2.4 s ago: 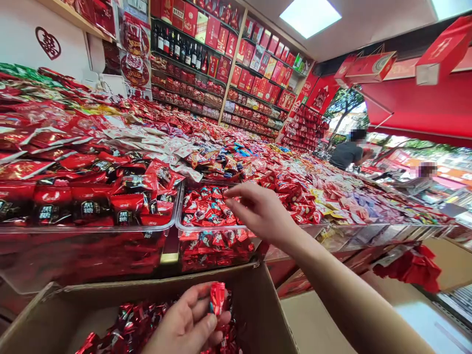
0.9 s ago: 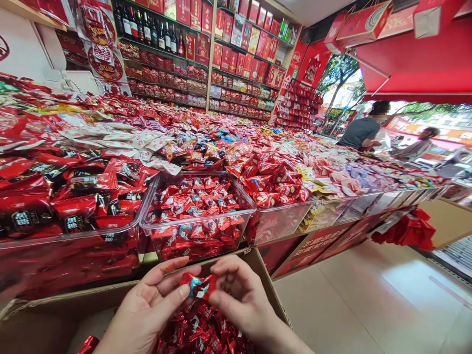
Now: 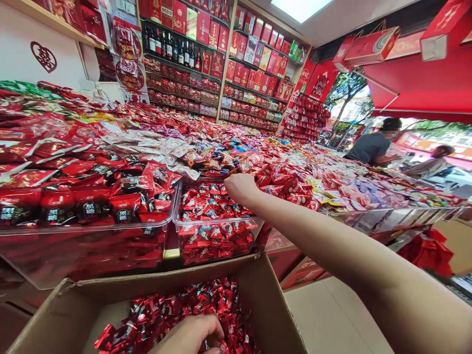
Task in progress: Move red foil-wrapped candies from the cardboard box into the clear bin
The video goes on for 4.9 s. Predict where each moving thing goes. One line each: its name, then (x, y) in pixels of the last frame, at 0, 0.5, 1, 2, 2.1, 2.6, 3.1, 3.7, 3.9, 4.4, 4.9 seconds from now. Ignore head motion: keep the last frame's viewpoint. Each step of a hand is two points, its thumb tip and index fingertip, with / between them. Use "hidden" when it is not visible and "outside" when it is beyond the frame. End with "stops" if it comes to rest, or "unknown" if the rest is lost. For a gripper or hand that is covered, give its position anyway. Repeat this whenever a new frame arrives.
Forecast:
red foil-wrapped candy: hidden hidden hidden (217, 281) (218, 283) (220, 286) (215, 282) (224, 274) (212, 207) hidden hidden
red foil-wrapped candy: hidden hidden hidden (198, 290) (197, 292) hidden hidden (215, 300) (220, 305) (222, 302) (221, 292)
right hand: (231, 186)/(229, 189) outside/(213, 340) outside (226, 285)/(229, 281) (225, 286)/(225, 280) (229, 278)/(232, 281) (226, 306)/(223, 294) (233, 282)/(230, 280) (217, 217)/(219, 222) (191, 203)/(194, 206) (224, 278)/(224, 284)

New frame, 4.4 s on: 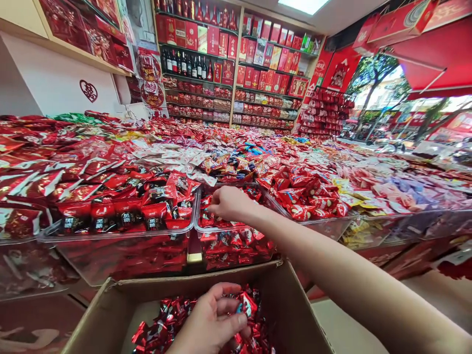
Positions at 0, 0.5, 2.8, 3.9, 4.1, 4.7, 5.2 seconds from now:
red foil-wrapped candy: (246, 306) (245, 296) hidden hidden hidden hidden hidden
red foil-wrapped candy: hidden hidden hidden hidden (224, 317) (241, 285) (241, 293)
left hand: (248, 312)/(240, 290) (247, 298)/(240, 275) unknown
right hand: (212, 207)/(214, 209) (247, 282)/(247, 288) outside outside (224, 342)/(223, 320) (248, 279)/(246, 278) (246, 288)/(244, 279)

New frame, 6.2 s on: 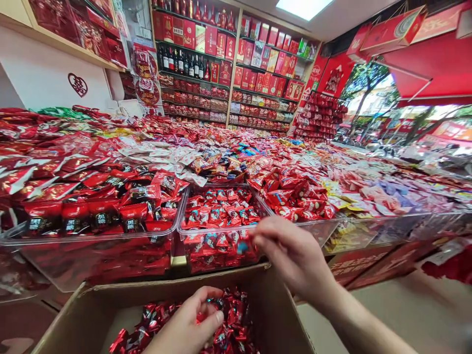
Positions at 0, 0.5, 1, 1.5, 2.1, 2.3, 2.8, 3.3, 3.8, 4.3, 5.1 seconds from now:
red foil-wrapped candy: (206, 312) (217, 324) (219, 297) (214, 292) (229, 277) (248, 213) hidden hidden hidden hidden hidden
red foil-wrapped candy: hidden hidden hidden hidden hidden hidden hidden hidden hidden (218, 312) (228, 292)
left hand: (222, 311)/(223, 295) (221, 310)/(217, 284) (215, 284)/(210, 291) (221, 289)/(215, 271) (222, 295)/(215, 274) (226, 309)/(229, 300) (225, 345)/(233, 350) unknown
right hand: (253, 236)/(245, 236) (230, 194)/(227, 196) (226, 297)/(229, 296) (231, 309)/(228, 295) (245, 284)/(242, 277) (255, 220)/(249, 214) (208, 212)/(207, 212) outside/(215, 333) outside/(221, 337) (221, 303)/(221, 303) (234, 285)/(235, 287)

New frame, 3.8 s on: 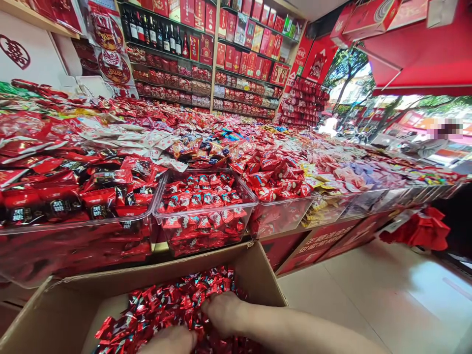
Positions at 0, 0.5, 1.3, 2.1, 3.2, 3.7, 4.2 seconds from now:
red foil-wrapped candy: hidden (200, 292) (210, 272) (206, 289) hidden hidden hidden
red foil-wrapped candy: hidden hidden hidden hidden hidden (197, 269) (207, 262)
right hand: (214, 337)/(208, 314) (203, 283)/(205, 284) (216, 265)/(217, 267) (221, 304)/(209, 294) (185, 165)/(179, 172) (204, 246)/(198, 242) (210, 255)/(205, 257)

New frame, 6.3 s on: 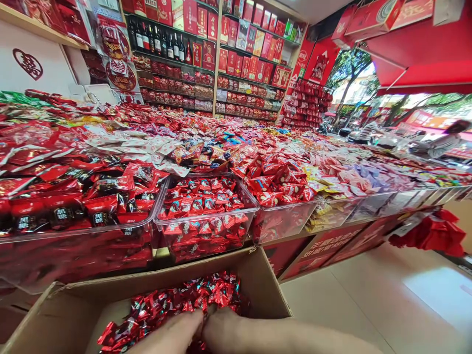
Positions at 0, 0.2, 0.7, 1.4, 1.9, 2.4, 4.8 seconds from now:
red foil-wrapped candy: hidden hidden (203, 291) (209, 278) (222, 236) hidden hidden
left hand: (184, 353)/(204, 336) (178, 307)/(197, 296) (208, 303)/(206, 305) (206, 283)/(206, 273) (193, 261)/(197, 258) (200, 289)/(195, 261) unknown
right hand: (214, 351)/(208, 348) (210, 317)/(207, 320) (211, 288)/(207, 276) (212, 290)/(213, 275) (234, 247)/(230, 243) (234, 199)/(232, 197) outside

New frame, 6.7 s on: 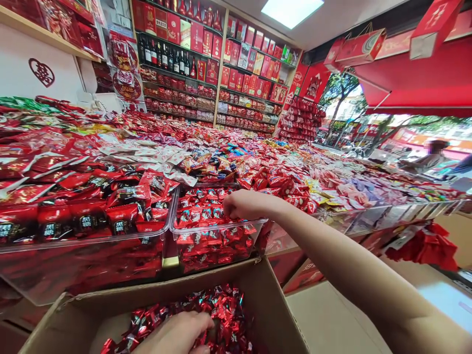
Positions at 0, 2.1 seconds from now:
right hand: (235, 214)/(229, 217) (211, 339)/(207, 331)

